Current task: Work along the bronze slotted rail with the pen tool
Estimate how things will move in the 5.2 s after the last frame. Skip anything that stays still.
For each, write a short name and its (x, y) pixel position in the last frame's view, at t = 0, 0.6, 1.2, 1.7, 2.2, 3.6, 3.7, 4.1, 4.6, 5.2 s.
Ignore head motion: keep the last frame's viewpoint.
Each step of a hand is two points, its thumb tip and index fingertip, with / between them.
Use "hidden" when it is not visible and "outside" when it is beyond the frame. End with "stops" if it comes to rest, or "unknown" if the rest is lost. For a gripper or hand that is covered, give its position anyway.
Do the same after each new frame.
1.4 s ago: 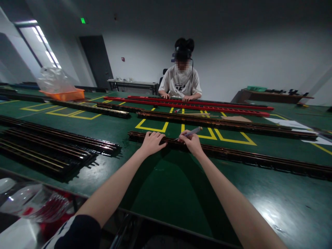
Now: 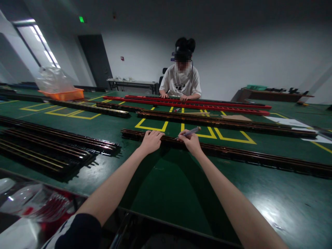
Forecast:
bronze slotted rail: (228, 153) (227, 153) (227, 153) (226, 153) (226, 153) (225, 152) (224, 152) (223, 152) (221, 152) (220, 152)

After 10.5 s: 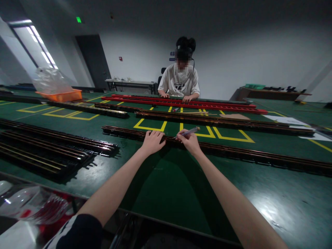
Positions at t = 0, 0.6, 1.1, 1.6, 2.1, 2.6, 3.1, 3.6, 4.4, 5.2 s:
bronze slotted rail: (213, 149) (210, 149) (208, 149) (207, 149) (207, 148) (207, 148) (207, 148) (207, 148) (206, 148) (203, 147)
left hand: (165, 140)/(164, 136) (161, 139)/(163, 135) (158, 138)/(163, 135) (157, 138)/(163, 135) (157, 138)/(163, 135) (162, 141)/(162, 136) (166, 141)/(162, 136) (166, 140)/(162, 136) (164, 140)/(164, 136) (159, 138)/(163, 135)

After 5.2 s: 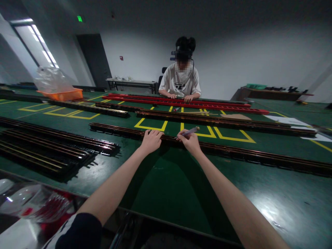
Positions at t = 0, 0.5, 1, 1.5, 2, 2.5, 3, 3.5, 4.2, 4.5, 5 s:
bronze slotted rail: (203, 147) (202, 147) (202, 147) (202, 147) (202, 147) (202, 147) (202, 147) (200, 147) (198, 147) stops
left hand: (159, 138)/(164, 135) (158, 138)/(163, 135) (157, 138)/(164, 135) (162, 141)/(163, 135) (167, 141)/(163, 136) (167, 140)/(162, 136) (166, 140)/(162, 135) (164, 139)/(162, 136) (161, 138)/(163, 135) (160, 138)/(163, 135) (157, 138)/(164, 135)

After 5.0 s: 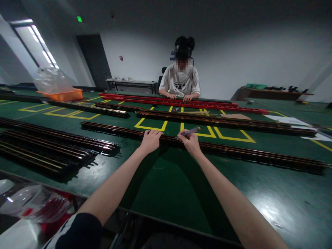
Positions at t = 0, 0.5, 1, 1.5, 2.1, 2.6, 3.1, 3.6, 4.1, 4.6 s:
left hand: (157, 138)/(164, 135) (157, 138)/(163, 135) (158, 138)/(163, 135) (166, 141)/(163, 136) (166, 140)/(163, 136) (166, 141)/(164, 136) (166, 141)/(164, 135) (166, 140)/(165, 136) (162, 139)/(163, 136) (161, 138)/(165, 135)

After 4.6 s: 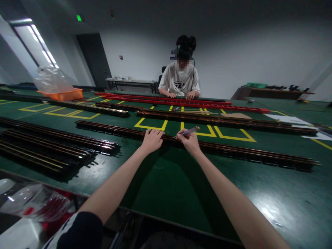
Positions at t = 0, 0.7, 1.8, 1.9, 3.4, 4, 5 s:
bronze slotted rail: (189, 145) (189, 144) (189, 144) (189, 144) (185, 144) (182, 143) (180, 143)

